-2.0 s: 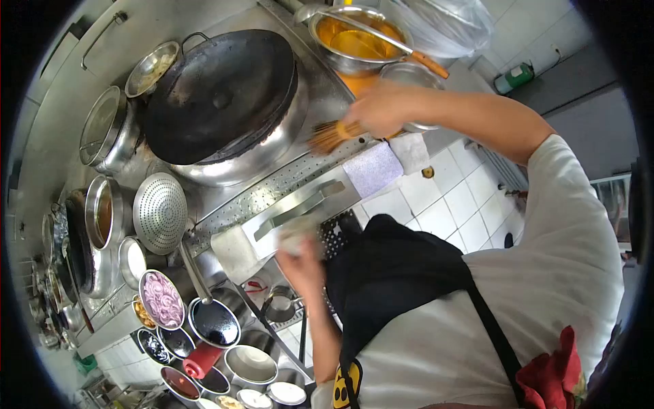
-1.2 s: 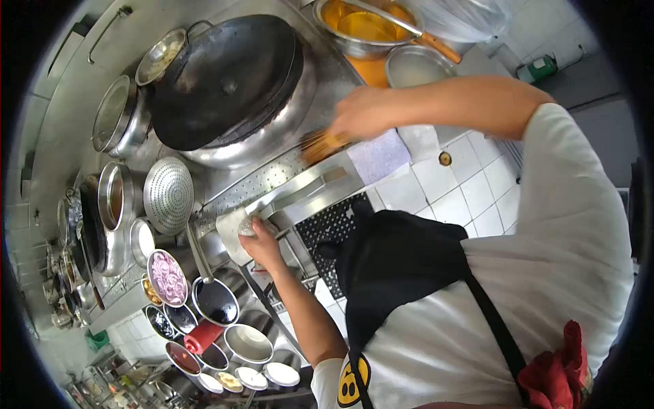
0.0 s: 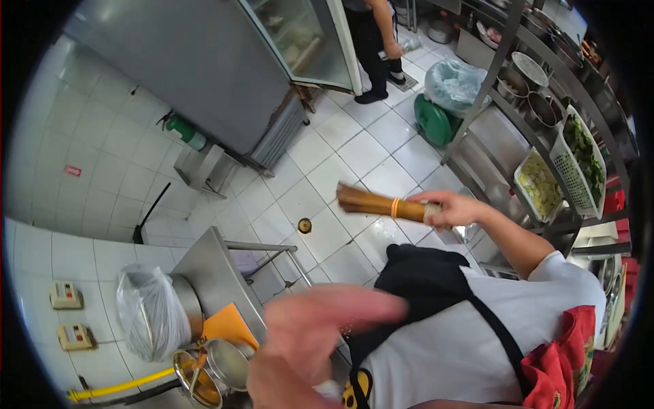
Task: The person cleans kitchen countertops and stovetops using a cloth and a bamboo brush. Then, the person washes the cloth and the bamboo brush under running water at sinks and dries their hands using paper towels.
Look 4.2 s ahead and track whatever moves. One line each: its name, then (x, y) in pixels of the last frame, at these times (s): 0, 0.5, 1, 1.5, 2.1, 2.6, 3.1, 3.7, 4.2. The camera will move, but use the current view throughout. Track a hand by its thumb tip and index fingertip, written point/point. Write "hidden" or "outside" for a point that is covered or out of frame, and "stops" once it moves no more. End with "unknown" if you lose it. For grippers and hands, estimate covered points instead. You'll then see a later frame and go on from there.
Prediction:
bamboo wok brush: (388, 207) (425, 110) (457, 77) (456, 17) (441, 3) outside outside outside outside
left hand: outside/(379, 387) outside (407, 11)/(411, 11) (400, 2)/outside (394, 1)/(394, 3) outside outside outside outside
right hand: (429, 222)/(409, 201) (438, 126)/(438, 119) (460, 83)/(457, 88) (459, 22)/(452, 23) (443, 3)/(437, 7) outside outside outside outside

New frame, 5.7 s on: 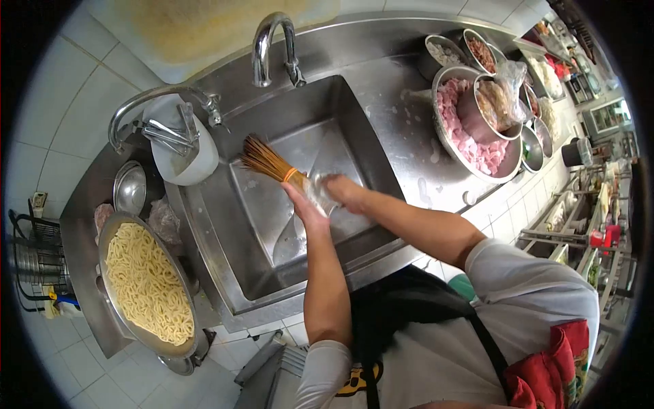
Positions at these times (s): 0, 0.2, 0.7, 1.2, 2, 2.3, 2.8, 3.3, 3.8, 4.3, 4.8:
bamboo wok brush: (284, 172) (304, 176) (280, 187) (273, 215) (264, 152) (266, 149) (317, 179) (352, 208) (349, 204) (346, 200) (342, 195)
light blue scouring cloth: (323, 191) (317, 198) (323, 190) (231, 121) (181, 155) stops
left hand: (288, 176)/(302, 170) (302, 183)/(315, 183) (276, 197)/(291, 180) (268, 219)/(286, 219) (274, 142)/(292, 142) (275, 149)/(282, 147) (307, 150)/(311, 154) (298, 149)/(304, 155) (283, 159)/(291, 159) (277, 162)/(293, 154) (286, 137)/(290, 147)
right hand: (320, 180)/(317, 182) (324, 204)/(324, 187) (316, 190)/(315, 194) (227, 135)/(238, 117) (256, 126)/(257, 140) (280, 154)/(286, 158) (317, 203)/(324, 183) (363, 232)/(359, 224) (268, 148)/(270, 150) (256, 150)/(259, 143) (367, 215)/(360, 207)

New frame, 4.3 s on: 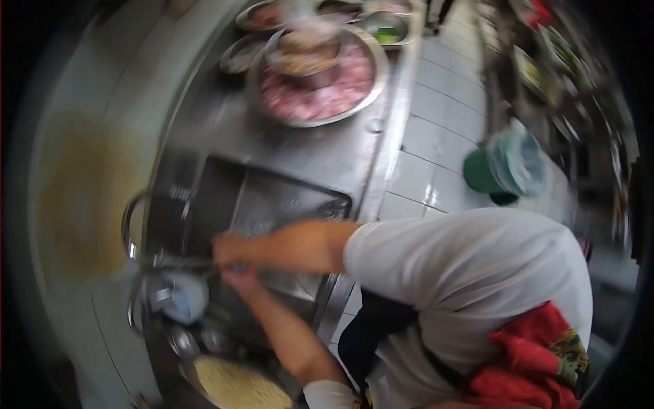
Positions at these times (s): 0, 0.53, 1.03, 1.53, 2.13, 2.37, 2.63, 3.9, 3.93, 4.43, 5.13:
bamboo wok brush: (278, 238) (274, 238) (259, 239) (234, 253) (232, 217) (241, 239) (234, 237) (326, 235) (323, 232) (364, 242) (581, 235)
left hand: (224, 257)/(227, 242) (218, 234)/(226, 236) (233, 229)/(240, 227) (224, 239)/(229, 229) (223, 239)/(221, 237) (222, 255)/(220, 255) (225, 246)/(220, 244) (295, 274)/(292, 268) (292, 273)/(289, 267) (288, 260)/(286, 256) (444, 224)/(440, 226)
right hand: (208, 263)/(207, 255) (299, 235)/(293, 232) (273, 241)/(276, 233) (210, 245)/(216, 251) (189, 235)/(194, 245) (196, 267)/(199, 272) (186, 234)/(186, 232) (358, 239)/(350, 228) (358, 239)/(350, 228) (389, 245)/(381, 230) (581, 257)/(577, 244)

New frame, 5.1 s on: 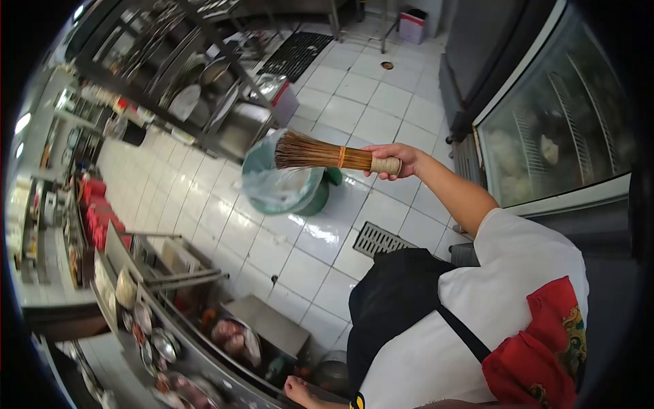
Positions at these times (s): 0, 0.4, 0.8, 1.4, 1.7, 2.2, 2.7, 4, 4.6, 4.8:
bamboo wok brush: (337, 156) (379, 71) (420, 86) (394, 50) (375, 23) outside outside hidden hidden hidden
white paper towel: hidden hidden hidden hidden hidden hidden hidden (131, 10) (116, 22) (126, 7)
left hand: (288, 377)/(291, 377) (267, 280)/(269, 284) (264, 152)/(262, 157) (289, 106)/(287, 113) (277, 50)/(275, 56) (265, 48)/(263, 54) (246, 37)/(246, 42) (197, 18)/(195, 22) (206, 18)/(207, 21) (198, 18)/(199, 21)
right hand: (375, 155)/(357, 156) (408, 79)/(393, 79) (419, 90)/(424, 97) (392, 55)/(394, 58) (375, 26)/(378, 30) outside outside (131, 7)/(127, 10) (116, 19)/(113, 25) (129, 5)/(126, 9)

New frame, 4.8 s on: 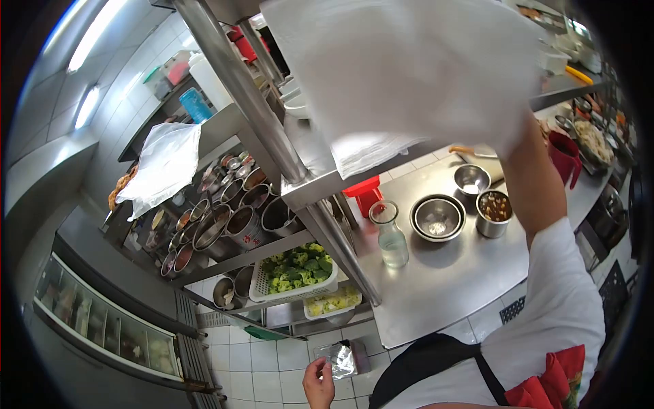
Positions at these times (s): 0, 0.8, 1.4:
white paper towel: (409, 66) outside (334, 347)
left hand: (328, 366)/(323, 360) (330, 347)/(326, 338) (345, 332)/(352, 332)
right hand: (416, 80)/(395, 82) outside (335, 353)/(329, 344)

